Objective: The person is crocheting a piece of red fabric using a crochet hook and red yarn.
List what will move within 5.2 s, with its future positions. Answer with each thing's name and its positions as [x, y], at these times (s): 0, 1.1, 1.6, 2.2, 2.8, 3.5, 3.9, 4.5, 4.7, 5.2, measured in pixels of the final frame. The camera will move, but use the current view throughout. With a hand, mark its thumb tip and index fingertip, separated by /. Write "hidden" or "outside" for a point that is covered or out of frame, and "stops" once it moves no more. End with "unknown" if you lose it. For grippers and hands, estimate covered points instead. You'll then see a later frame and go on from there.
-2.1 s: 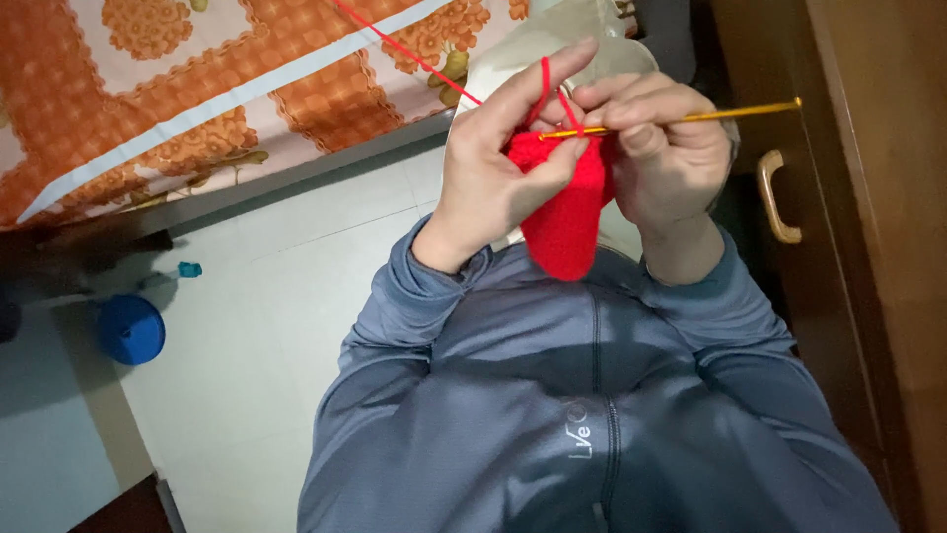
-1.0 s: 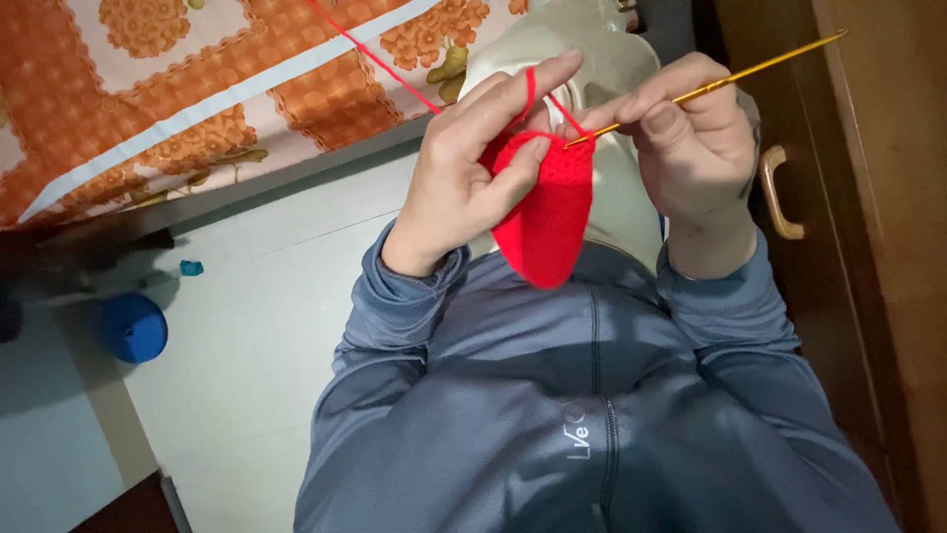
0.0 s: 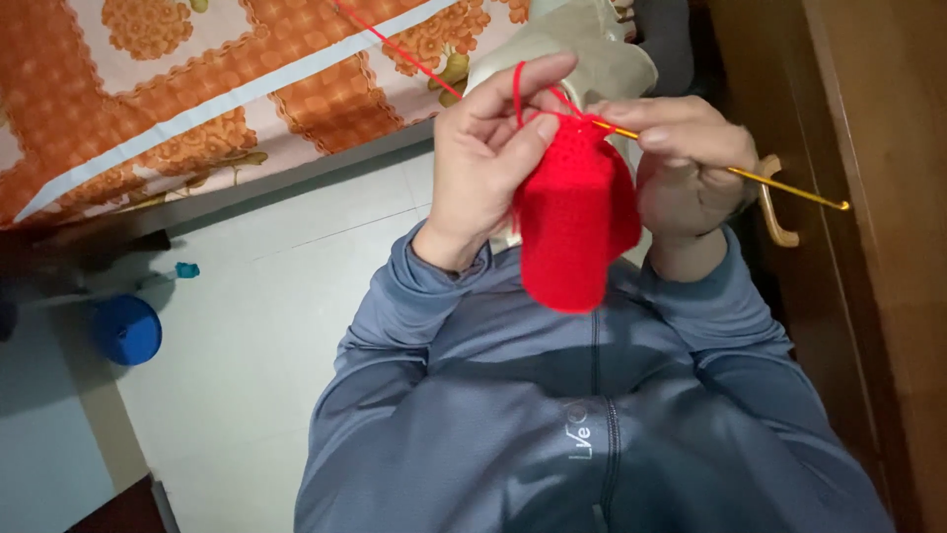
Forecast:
gold crochet hook: [710, 163] [664, 89] [678, 146] [722, 107] [664, 125] [699, 89] [727, 103] [667, 183] [716, 147] [726, 120]
red crocheted fabric piece: [573, 215] [584, 195] [551, 197] [535, 218] [570, 199] [556, 212] [557, 198] [583, 204] [564, 216] [550, 202]
left hand: [556, 119]/[562, 62] [567, 113]/[554, 45] [576, 133]/[563, 42] [548, 152]/[584, 92] [578, 129]/[587, 69] [550, 135]/[568, 82] [548, 129]/[572, 76] [577, 135]/[580, 62] [571, 128]/[583, 66] [548, 123]/[576, 97]
right hand: [681, 160]/[654, 141] [657, 85]/[634, 79] [625, 137]/[597, 126] [672, 115]/[646, 114] [618, 137]/[587, 129] [665, 99]/[635, 105] [661, 112]/[634, 114] [631, 157]/[617, 133] [677, 144]/[651, 132] [685, 136]/[653, 128]

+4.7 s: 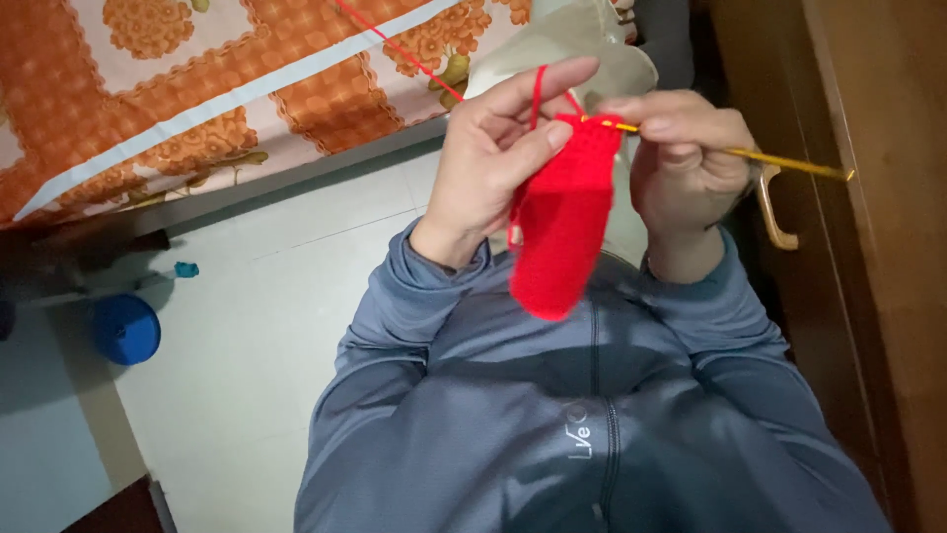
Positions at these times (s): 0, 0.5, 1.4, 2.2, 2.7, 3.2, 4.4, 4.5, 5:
gold crochet hook: [716, 148] [726, 121] [689, 134] [683, 143] [732, 122] [671, 132] [714, 101] [720, 102] [655, 177]
red crocheted fabric piece: [564, 216] [550, 203] [583, 194] [547, 211] [530, 224] [564, 201] [559, 205] [558, 200] [582, 170]
left hand: [571, 129]/[583, 67] [548, 123]/[577, 97] [577, 124]/[573, 74] [578, 143]/[573, 49] [555, 167]/[589, 85] [576, 141]/[589, 68] [555, 140]/[566, 80] [550, 141]/[563, 77] [576, 138]/[564, 55]
right hand: [677, 144]/[651, 133] [685, 137]/[653, 128] [639, 116]/[624, 99] [623, 138]/[606, 128] [675, 134]/[642, 135] [628, 138]/[611, 136] [668, 105]/[649, 110] [669, 109]/[649, 109] [602, 138]/[604, 130]

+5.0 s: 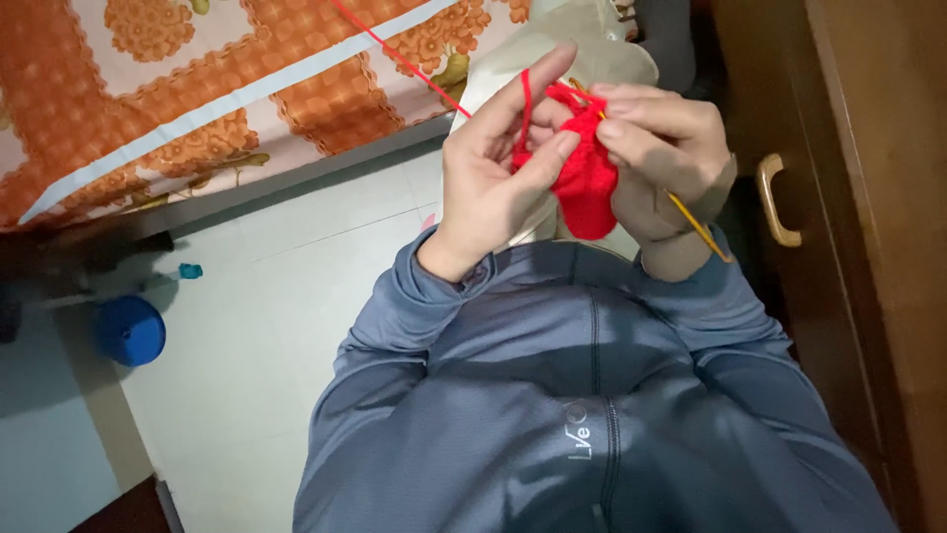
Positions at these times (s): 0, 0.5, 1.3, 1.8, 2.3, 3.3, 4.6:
gold crochet hook: [656, 176] [727, 149] [680, 145] [678, 105] [701, 140] [702, 163] [691, 167]
red crocheted fabric piece: [582, 170] [569, 206] [580, 198] [590, 183] [559, 211] [582, 178] [594, 190]
left hand: [575, 138]/[563, 55] [553, 129]/[569, 89] [576, 132]/[587, 76] [588, 123]/[591, 99] [593, 149]/[582, 58] [589, 146]/[580, 49] [600, 153]/[596, 71]
right hand: [602, 137]/[603, 130] [663, 138]/[638, 140] [622, 134]/[610, 118] [654, 103]/[658, 77] [641, 132]/[632, 126] [660, 147]/[639, 145] [654, 152]/[652, 141]

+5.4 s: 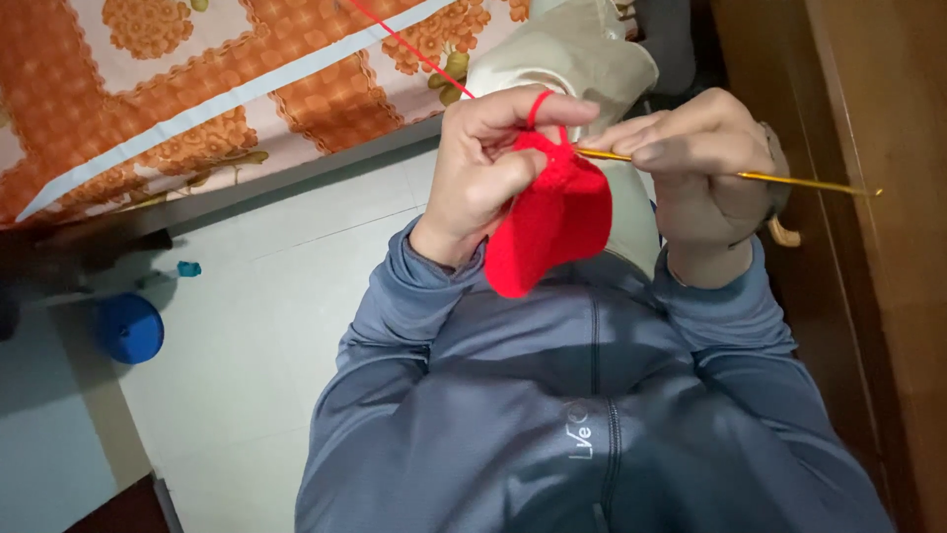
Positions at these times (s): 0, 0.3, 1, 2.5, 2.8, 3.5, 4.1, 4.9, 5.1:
gold crochet hook: [728, 172] [723, 121] [701, 111] [672, 179] [720, 171] [680, 120] [703, 108] [693, 118] [701, 127]
red crocheted fabric piece: [547, 215] [552, 211] [577, 205] [593, 188] [581, 206] [573, 196] [582, 205] [576, 205] [583, 201]
left hand: [538, 166]/[586, 116] [570, 142]/[598, 104] [594, 155]/[602, 85] [591, 139]/[591, 65] [574, 138]/[584, 97] [565, 136]/[593, 80] [583, 156]/[601, 92] [562, 169]/[578, 91] [593, 136]/[591, 56]
right hand: [664, 153]/[639, 155] [677, 123]/[659, 123] [664, 117]/[658, 100] [629, 151]/[632, 147] [678, 149]/[659, 148] [657, 128]/[646, 114] [676, 113]/[667, 99] [662, 124]/[650, 120] [671, 127]/[659, 111]

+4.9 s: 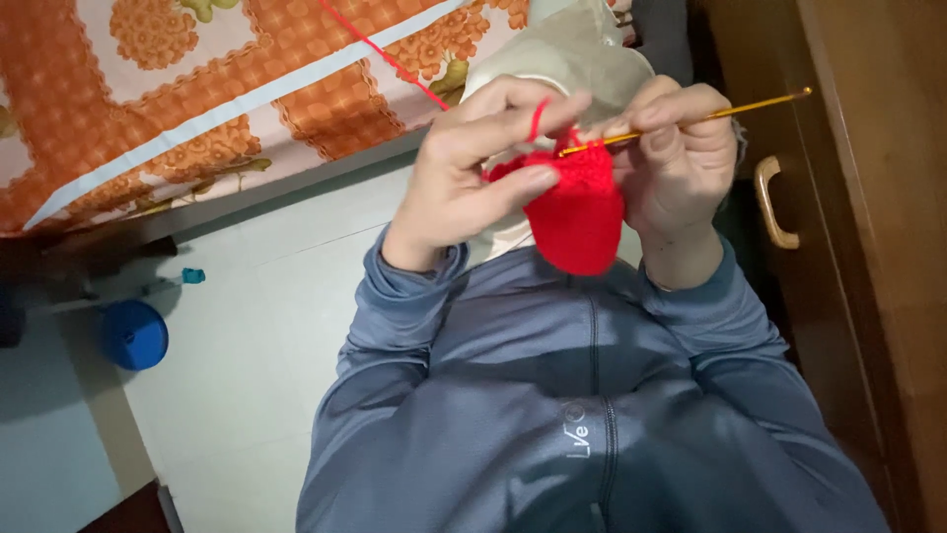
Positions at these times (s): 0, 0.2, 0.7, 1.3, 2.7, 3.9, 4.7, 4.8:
gold crochet hook: [687, 121] [695, 130] [686, 95] [690, 143] [729, 108] [689, 117] [762, 88] [746, 96]
red crocheted fabric piece: [573, 207] [580, 203] [594, 170] [567, 198] [545, 208] [562, 202] [589, 187] [577, 176]
left hand: [558, 172]/[573, 96] [589, 139]/[585, 61] [596, 123]/[595, 94] [587, 128]/[565, 41] [573, 155]/[613, 98] [566, 140]/[595, 78] [586, 34]/outside [573, 39]/outside
right hand: [657, 127]/[645, 123] [665, 130]/[654, 114] [676, 91]/[679, 61] [640, 133]/[637, 120] [685, 121]/[678, 106] [658, 125]/[648, 108] [664, 63]/[640, 61] [662, 69]/[638, 48]

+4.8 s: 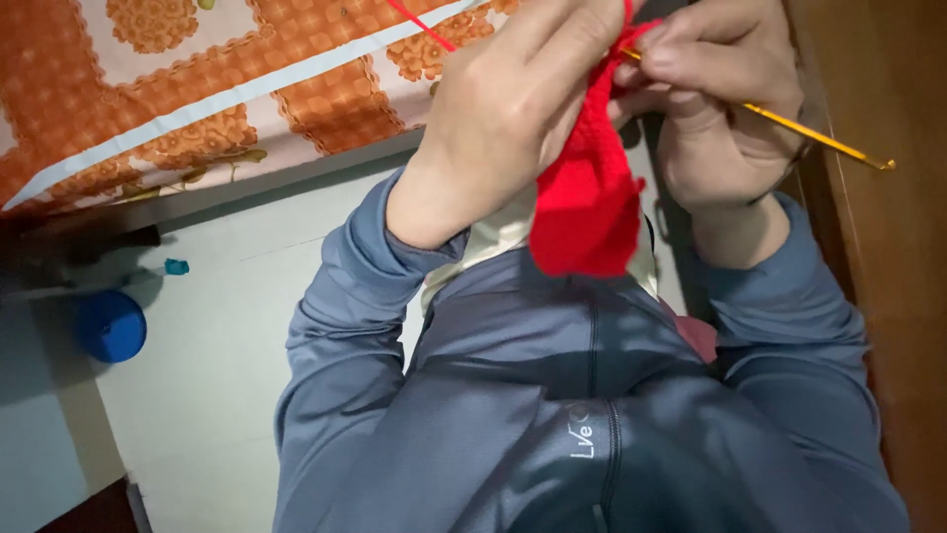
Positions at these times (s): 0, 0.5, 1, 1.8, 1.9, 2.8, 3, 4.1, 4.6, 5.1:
gold crochet hook: [758, 110] [718, 130] [706, 129] [710, 142] [707, 159] [673, 171] [674, 170] [732, 192] [721, 123] [691, 136]
red crocheted fabric piece: [587, 181] [600, 95] [615, 120] [579, 228] [574, 235] [580, 209] [580, 217] [574, 234] [584, 223] [592, 193]
left hand: [592, 48]/outside [597, 81]/outside [586, 103]/[590, 19] [570, 126]/[599, 69] [578, 128]/[600, 76] [593, 155]/[585, 59] [596, 163]/[591, 64] [577, 156]/[594, 92] [584, 153]/[604, 100] [586, 130]/[604, 76]
right hand: [679, 80]/[656, 59] [650, 89]/[645, 83] [670, 99]/[640, 90] [668, 133]/[651, 121] [661, 147]/[640, 142] [643, 164]/[625, 148] [643, 163]/[624, 149] [657, 170]/[639, 171] [671, 123]/[657, 133] [628, 140]/[606, 134]

